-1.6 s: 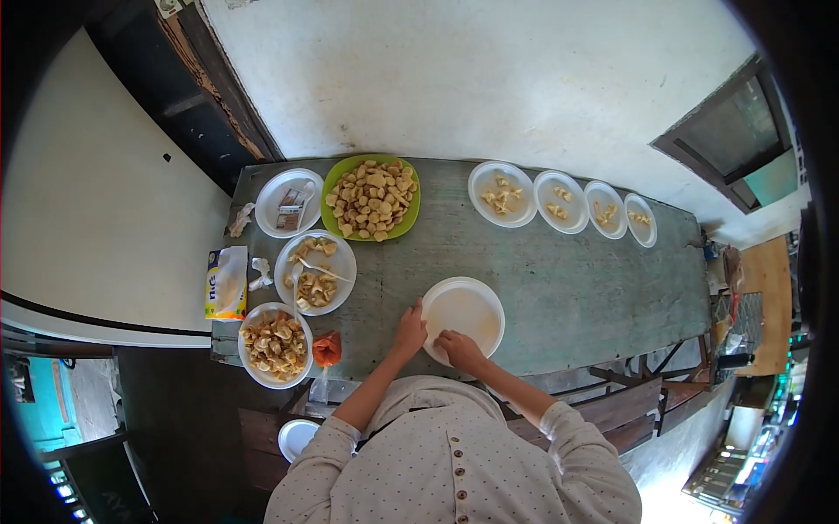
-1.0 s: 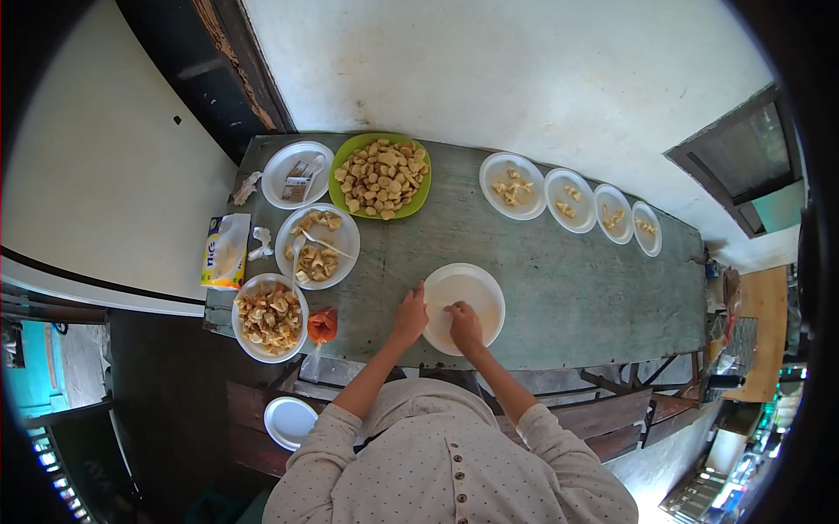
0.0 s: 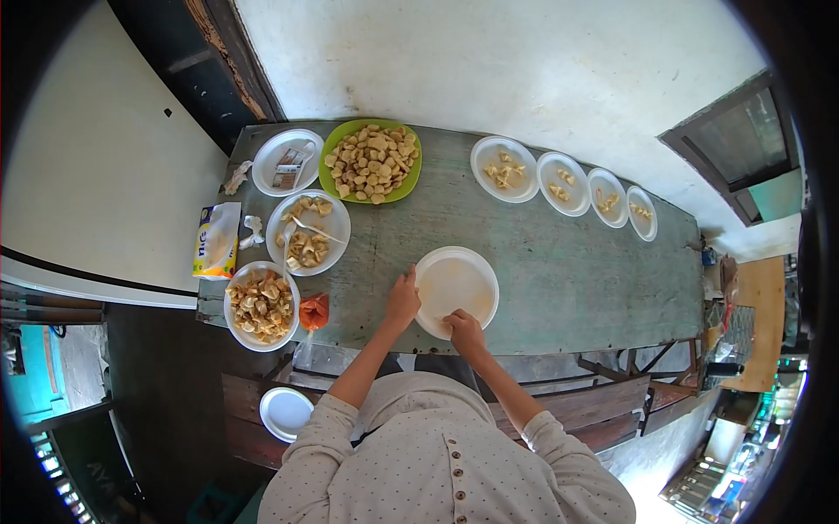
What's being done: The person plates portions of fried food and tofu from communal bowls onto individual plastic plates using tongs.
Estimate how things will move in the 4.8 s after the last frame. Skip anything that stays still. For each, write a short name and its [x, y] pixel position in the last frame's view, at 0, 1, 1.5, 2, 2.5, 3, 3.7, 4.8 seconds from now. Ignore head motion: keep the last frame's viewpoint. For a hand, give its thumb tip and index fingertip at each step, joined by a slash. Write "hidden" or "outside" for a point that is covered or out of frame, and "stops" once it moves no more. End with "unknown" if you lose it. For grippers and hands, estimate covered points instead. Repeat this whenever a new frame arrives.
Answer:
white disposable plate: [455, 292] [471, 306] [474, 312] [451, 326] [433, 325] [452, 306] [457, 283] [455, 268]
stack of white disposable plates: [455, 293] [471, 307] [474, 313] [451, 328] [433, 327] [452, 308] [457, 286] [455, 271]
small wad of white tissue: [446, 324] [481, 271] [484, 308] [469, 294] [459, 284] [454, 324] [434, 323] hidden
left hand: [416, 290]/[412, 265] [452, 290]/[453, 269] [451, 300]/[457, 275] [431, 313]/[437, 289] [409, 316]/[416, 290] [421, 300]/[425, 275] [427, 282]/[435, 259] [401, 263]/[392, 240]
right hand: [454, 324]/[446, 321] [486, 280]/[482, 275] [490, 314]/[485, 310] [473, 303]/[471, 294] [465, 293]/[462, 287] [463, 322]/[456, 321] [436, 324]/[434, 319] [423, 282]/[416, 269]

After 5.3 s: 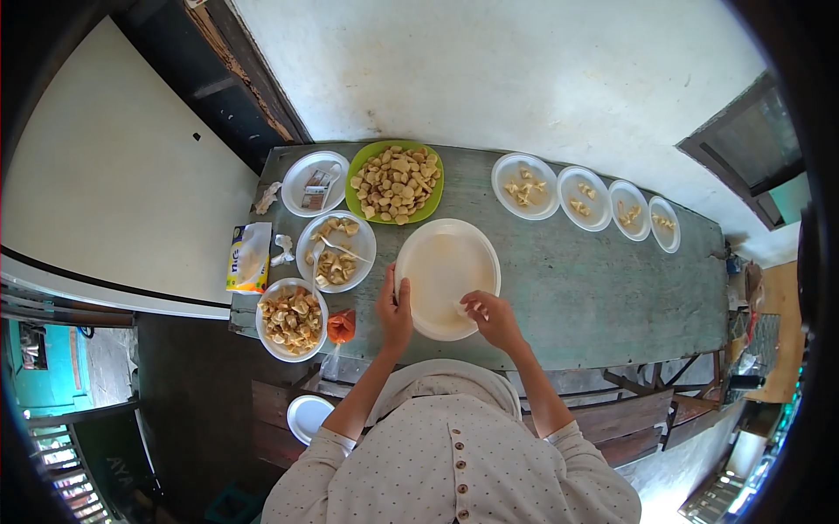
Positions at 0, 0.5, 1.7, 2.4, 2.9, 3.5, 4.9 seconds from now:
white disposable plate: [447, 279] [462, 284] [455, 299] stops
stack of white disposable plates: [447, 280] [462, 286] [455, 300] stops
small wad of white tissue: [463, 308] [429, 304] [456, 288] [451, 290] [447, 292] [430, 259] [420, 332]
left hand: [406, 282]/[396, 265] [416, 279]/[411, 263] [444, 297]/[427, 273] [458, 296]/[423, 263] [443, 300]/[410, 273] [420, 325]/[408, 303] [417, 313]/[414, 306]
right hand: [473, 312]/[467, 302] [427, 311]/[426, 298] [462, 291]/[460, 280] [433, 317]/[428, 303] [451, 295]/[455, 288] [440, 266]/[433, 249] [433, 332]/[426, 328]

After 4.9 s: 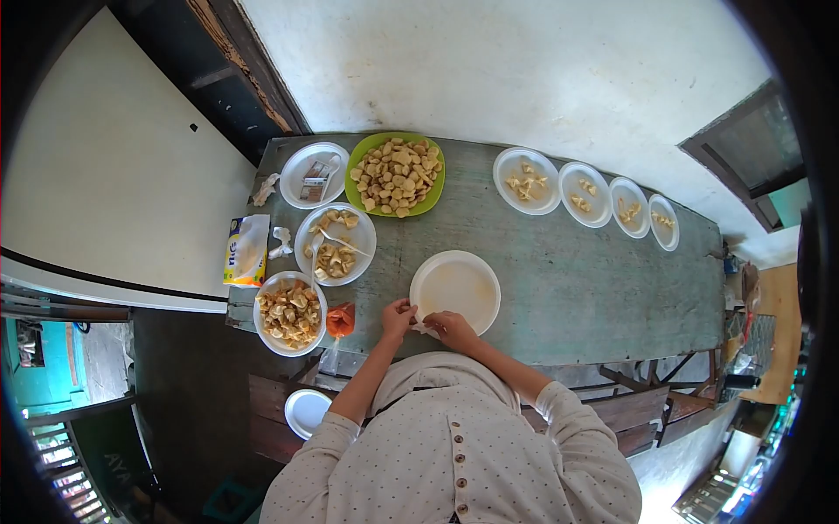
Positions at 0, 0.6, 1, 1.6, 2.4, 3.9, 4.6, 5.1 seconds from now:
white disposable plate: [455, 295] [457, 296] [457, 298] [457, 297] [457, 297] [471, 308] [463, 302] [464, 303]
stack of white disposable plates: [455, 296] [457, 298] [457, 299] [457, 298] [457, 298] [471, 309] [463, 304] [463, 305]
small wad of white tissue: [421, 326] [439, 328] [472, 332] [480, 260] [460, 319] hidden hidden hidden
left hand: [417, 307]/[414, 300] [418, 306]/[416, 301] [416, 304]/[413, 299] [418, 304]/[412, 290] [418, 306]/[410, 292] [443, 308]/[439, 290] [433, 302]/[433, 286] [439, 306]/[437, 289]
right hand: [434, 326]/[427, 322] [447, 330]/[442, 327] [478, 332]/[473, 331] [487, 266]/[483, 263] [469, 327]/[460, 317] [462, 343]/[461, 339] [441, 328]/[444, 318] [444, 331]/[449, 323]

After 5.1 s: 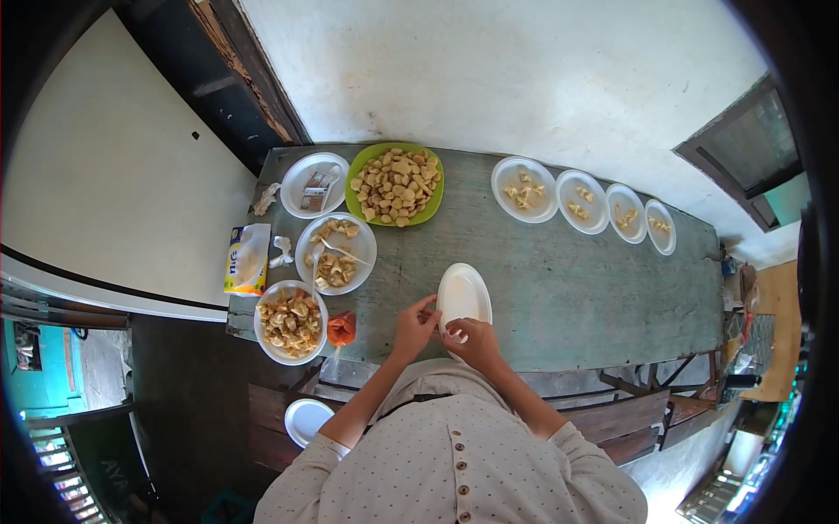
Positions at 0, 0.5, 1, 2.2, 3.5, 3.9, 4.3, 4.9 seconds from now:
white disposable plate: [464, 310] [466, 309] [465, 309] [465, 308] [464, 307] [455, 291] [459, 281] [451, 282]
small wad of white tissue: hidden hidden hidden hidden hidden [520, 274] [497, 249] [486, 260]
left hand: [440, 313]/[438, 297] [443, 314]/[442, 298] [442, 314]/[440, 297] [442, 318]/[438, 298] [442, 330]/[450, 318] [449, 322]/[449, 311] [436, 287]/[442, 283] [440, 287]/[444, 287]
right hand: [445, 338]/[450, 330] [450, 337]/[453, 329] [446, 337]/[451, 332] [446, 334]/[451, 327] [460, 331]/[463, 326] [523, 278]/[521, 271] [508, 255]/[505, 241] [452, 289]/[448, 283]

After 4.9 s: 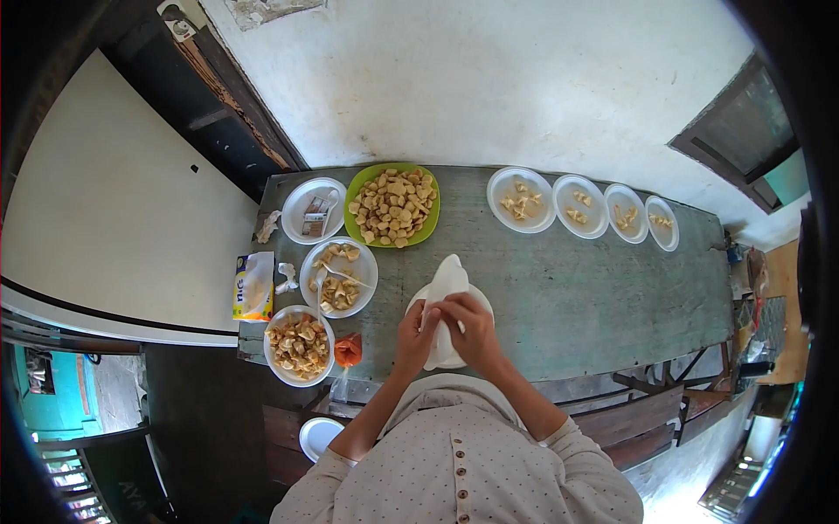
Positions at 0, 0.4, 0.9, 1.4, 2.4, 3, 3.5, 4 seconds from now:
white disposable plate: [446, 304] [438, 288] [443, 296] [440, 280] [414, 268] [434, 276] [446, 279] [462, 291]
small wad of white tissue: [478, 281] [471, 290] [460, 301] hidden hidden [504, 265] [511, 244] [514, 236]
left hand: [435, 310]/[441, 308] [426, 308]/[431, 305] [440, 315]/[437, 305] [419, 304]/[428, 292] [368, 299]/[365, 280] [381, 302]/[384, 281] [389, 312]/[391, 288] [411, 327]/[415, 314]
right hand: [446, 312]/[441, 305] [436, 321]/[435, 307] [467, 296]/[476, 293] [441, 309]/[435, 294] [461, 326]/[449, 318] [509, 278]/[507, 267] [517, 260]/[517, 246] [524, 254]/[520, 239]

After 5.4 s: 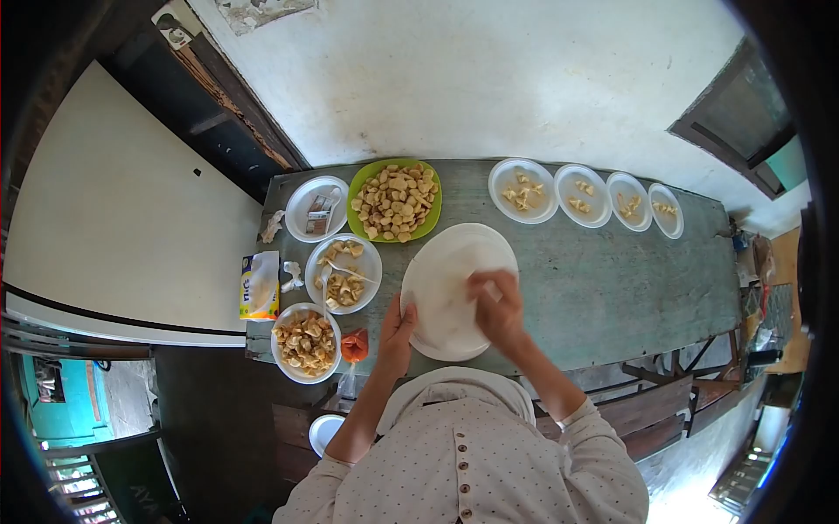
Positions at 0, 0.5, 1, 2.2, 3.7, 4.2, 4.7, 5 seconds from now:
white disposable plate: [459, 290] [456, 288] [448, 284] [432, 269] [388, 288] [393, 310] [421, 338] [420, 336]
stack of white disposable plates: [454, 317] [454, 317] [454, 317] [454, 317] [454, 317] [453, 318] [459, 261] [459, 261]
small wad of white tissue: [468, 291] [465, 300] [458, 322] [471, 318] [471, 309] [463, 270] stops
left hand: [408, 303]/[414, 287] [400, 300]/[408, 283] [393, 299]/[395, 279] [380, 293]/[384, 275] [365, 305]/[369, 297] [403, 346]/[409, 327] [435, 373]/[446, 362] [427, 384]/[431, 361]
right hand: [482, 296]/[478, 296] [482, 307]/[478, 310] [476, 328]/[470, 333] [483, 328]/[480, 332] [475, 313]/[473, 309] [493, 320]/[496, 317] [485, 288]/[489, 287] [471, 312]/[483, 301]

